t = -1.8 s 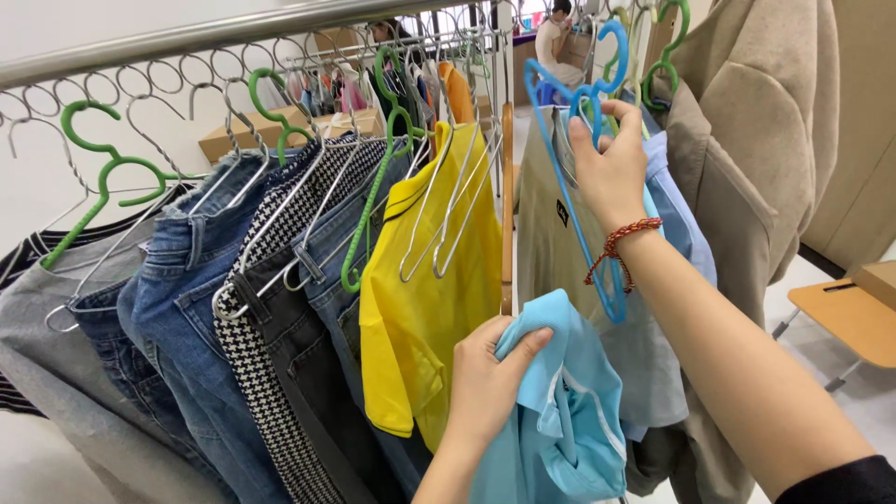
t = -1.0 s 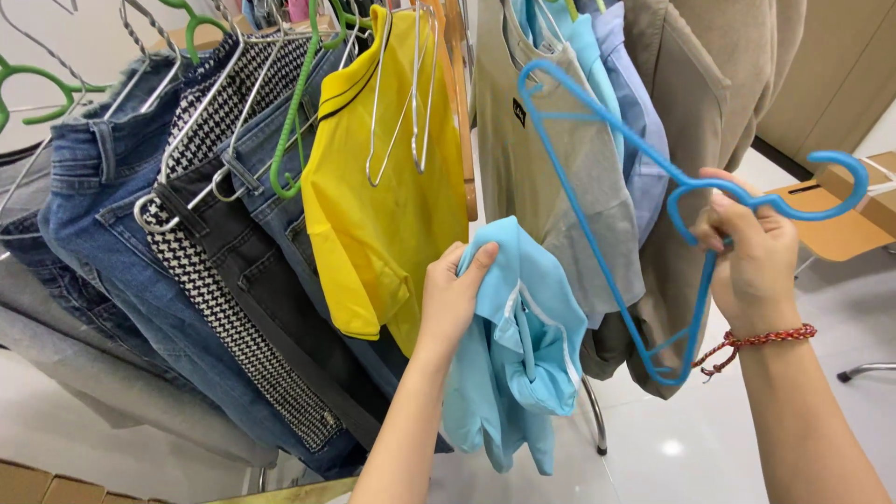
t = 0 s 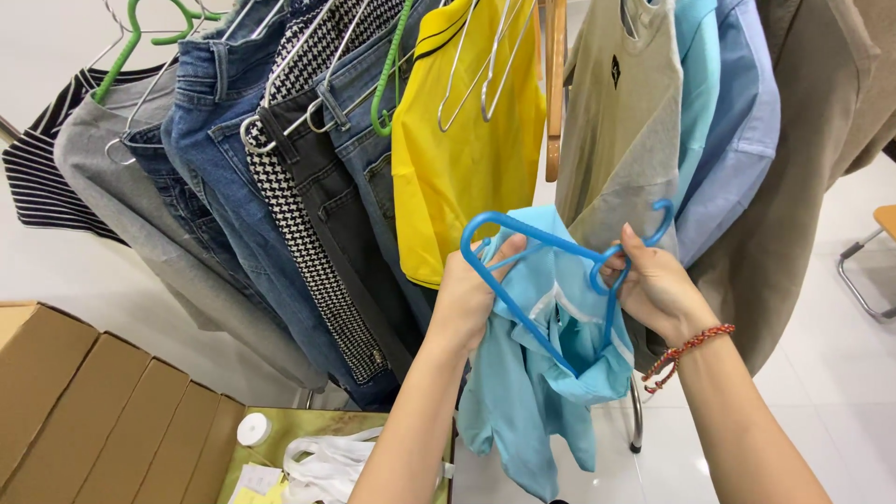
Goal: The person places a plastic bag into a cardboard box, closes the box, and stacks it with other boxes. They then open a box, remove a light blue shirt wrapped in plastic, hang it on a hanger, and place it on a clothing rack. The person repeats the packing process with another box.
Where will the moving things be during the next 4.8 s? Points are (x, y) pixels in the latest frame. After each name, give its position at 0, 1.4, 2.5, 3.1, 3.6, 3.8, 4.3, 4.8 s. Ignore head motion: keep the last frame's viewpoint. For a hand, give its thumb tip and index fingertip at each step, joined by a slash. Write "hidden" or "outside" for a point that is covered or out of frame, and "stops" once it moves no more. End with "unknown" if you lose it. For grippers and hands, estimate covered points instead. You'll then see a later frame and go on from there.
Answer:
blue plastic hanger: (567, 273) (590, 301) (523, 290) (531, 265) (573, 263) (581, 253) (576, 254) (571, 255)
light blue polo shirt: (543, 350) (587, 356) (574, 357) (586, 339) (590, 355) (611, 357) (606, 339) (617, 345)
left hand: (526, 235)/(506, 270) (533, 315)/(531, 308) (469, 296)/(466, 285) (477, 271)/(471, 261) (508, 270)/(506, 254) (519, 270)/(517, 256) (519, 265)/(514, 249) (512, 258)/(510, 244)
right hand: (624, 223)/(623, 256) (586, 267)/(574, 271) (704, 275)/(703, 292) (799, 268)/(755, 280) (731, 297)/(721, 291) (760, 267)/(747, 271) (776, 329)/(764, 265) (857, 290)/(861, 328)

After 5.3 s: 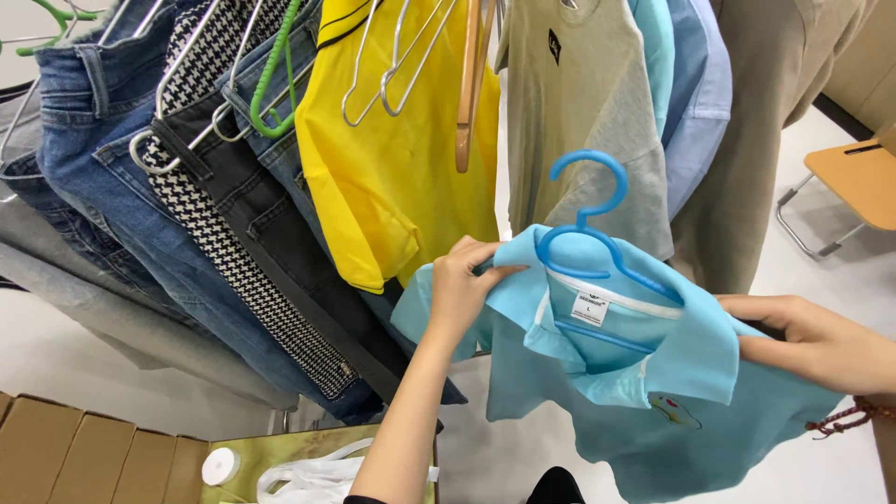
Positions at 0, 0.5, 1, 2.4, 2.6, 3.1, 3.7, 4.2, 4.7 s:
blue plastic hanger: (588, 263) (670, 255) (645, 203) outside outside outside hidden hidden hidden
light blue polo shirt: (616, 385) (669, 381) (674, 332) (545, 167) (563, 129) (543, 116) (533, 191) hidden hidden
left hand: (521, 266)/(521, 253) (507, 255)/(504, 240) (460, 218)/(458, 204) (452, 203)/(470, 199) (485, 197)/(502, 193) (465, 223)/(483, 218) (429, 423)/(439, 414) outside outside
right hand: (725, 338)/(677, 316) (819, 337)/(791, 319) (886, 350)/(773, 289) (561, 95)/(545, 54) (585, 13)/outside (573, 60)/(586, 6) (490, 351)/(482, 347) outside outside

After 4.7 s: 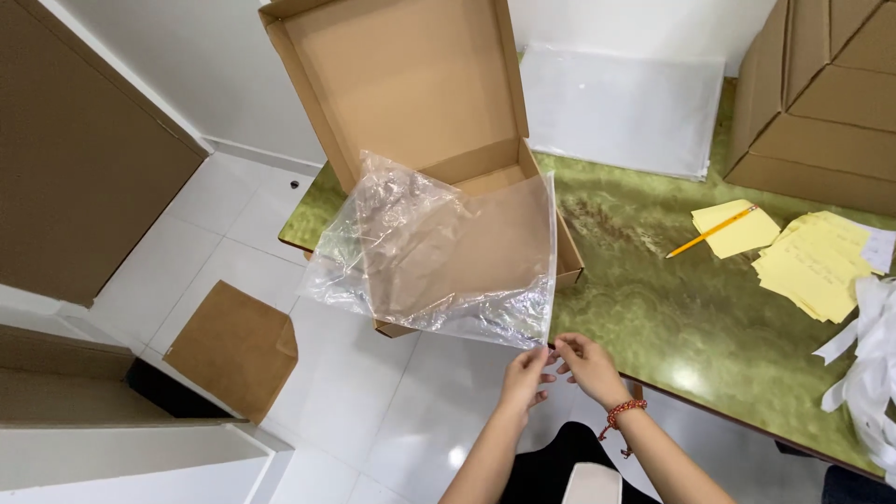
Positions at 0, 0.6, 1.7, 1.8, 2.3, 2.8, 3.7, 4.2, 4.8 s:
clear plastic zip bag: (441, 259) (432, 250) (474, 282) (475, 271) (473, 280) (470, 272) (472, 271) (458, 287) (456, 290)
left hand: (546, 348)/(549, 352) (458, 310)/(475, 301) (363, 321)/(388, 325) (373, 308)/(389, 317) (356, 311)/(366, 315) (377, 311)/(379, 298) (350, 276)/(340, 269) (309, 258)/(312, 260) (311, 254)/(315, 255)
right hand: (557, 343)/(554, 341) (551, 318)/(556, 335) (614, 256)/(610, 249) (613, 258)/(612, 255) (589, 236)/(589, 235) (442, 198)/(437, 185) (330, 237)/(330, 236) (476, 212)/(482, 209) (580, 318)/(580, 322)

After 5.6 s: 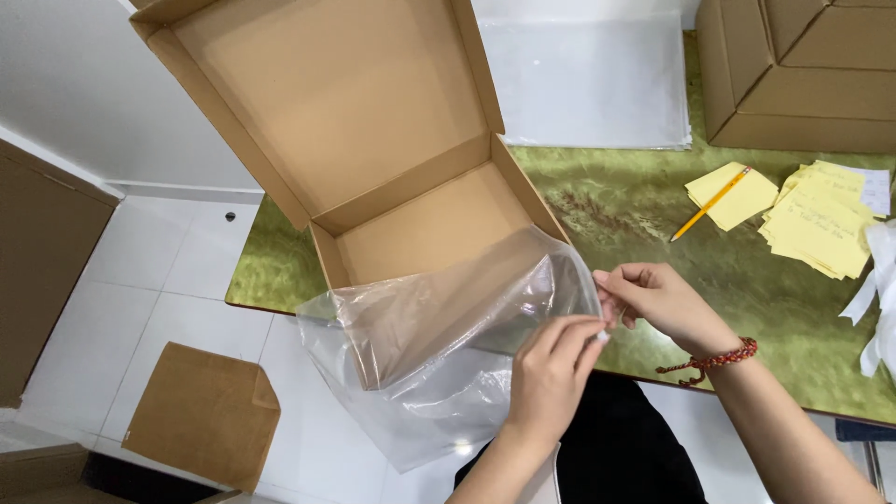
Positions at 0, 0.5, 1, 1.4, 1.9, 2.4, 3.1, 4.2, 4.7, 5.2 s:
clear plastic zip bag: (455, 343) (447, 338) (404, 358) (366, 365) (352, 381) (346, 375) (419, 356) (560, 281) (733, 208) (646, 171)
left hand: (604, 336)/(603, 325) (580, 324)/(579, 322) (514, 310)/(516, 312) (465, 300)/(464, 303) (420, 291)/(427, 306) (405, 298)/(415, 309) (511, 348)/(502, 353) (402, 327)/(408, 322) (554, 168)/(547, 176) (511, 148)/(508, 158)
right hand: (594, 274)/(606, 310) (591, 301)/(616, 343) (538, 305)/(525, 293) (488, 293)/(478, 289) (438, 289)/(434, 286) (446, 288)/(436, 281) (560, 196)/(536, 271) (696, 238)/(687, 237) outside (792, 151)/(774, 145)

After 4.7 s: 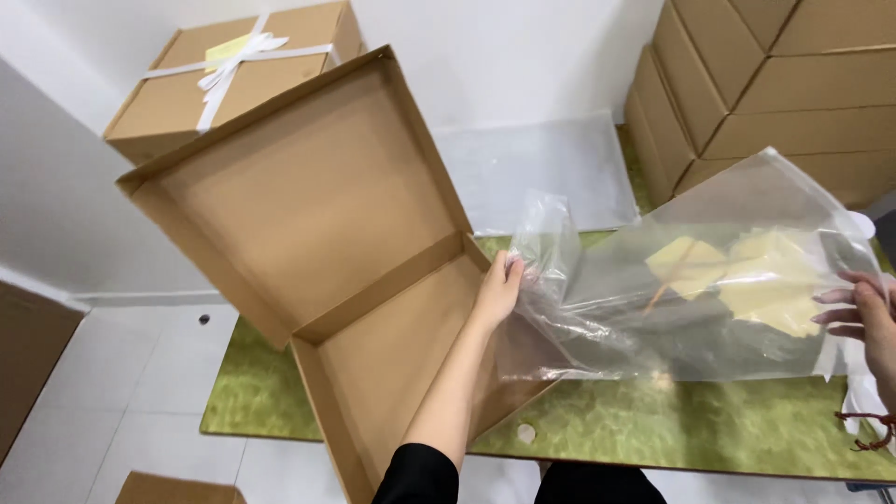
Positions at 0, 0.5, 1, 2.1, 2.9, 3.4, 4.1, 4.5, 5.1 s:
clear plastic zip bag: (686, 287) (603, 262) (527, 156) (516, 171) stops
cardboard box with hinged lid: (385, 287) (385, 287) (385, 287) (328, 281) (350, 306) (370, 360) (375, 366) (377, 365) (405, 369)
left hand: (519, 263)/(514, 270) (477, 243)/(475, 253) (403, 146)/(379, 135) (436, 280)/(439, 269) (305, 474)/(296, 461) (222, 478)/(121, 462) outside outside/(343, 494) outside/(199, 469)
right hand: (862, 283)/(838, 273) (723, 233)/(707, 228) (655, 148)/(645, 165) (521, 197)/(516, 196) (412, 220)/(432, 236) (458, 251)/(458, 246) (517, 334)/(502, 342) (515, 341)/(502, 346) (550, 267)/(521, 238)

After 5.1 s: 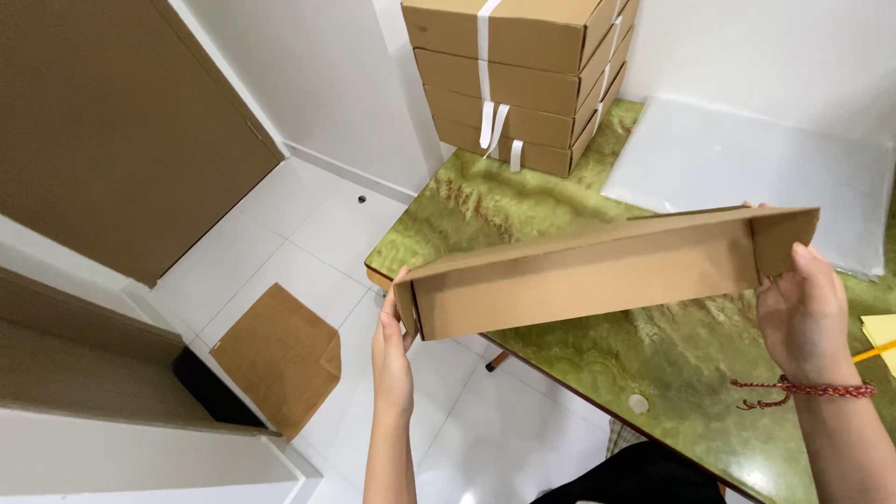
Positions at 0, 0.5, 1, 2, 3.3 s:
cardboard box with hinged lid: (595, 273) (637, 242) (633, 232) (632, 248) outside
left hand: (381, 309)/(405, 268) (431, 248)/(431, 231) (419, 230)/(424, 216) (464, 258)/(444, 226) outside
right hand: (794, 248)/(762, 212) (882, 243)/(852, 234) (888, 220)/(831, 195) (815, 250)/(835, 218) outside

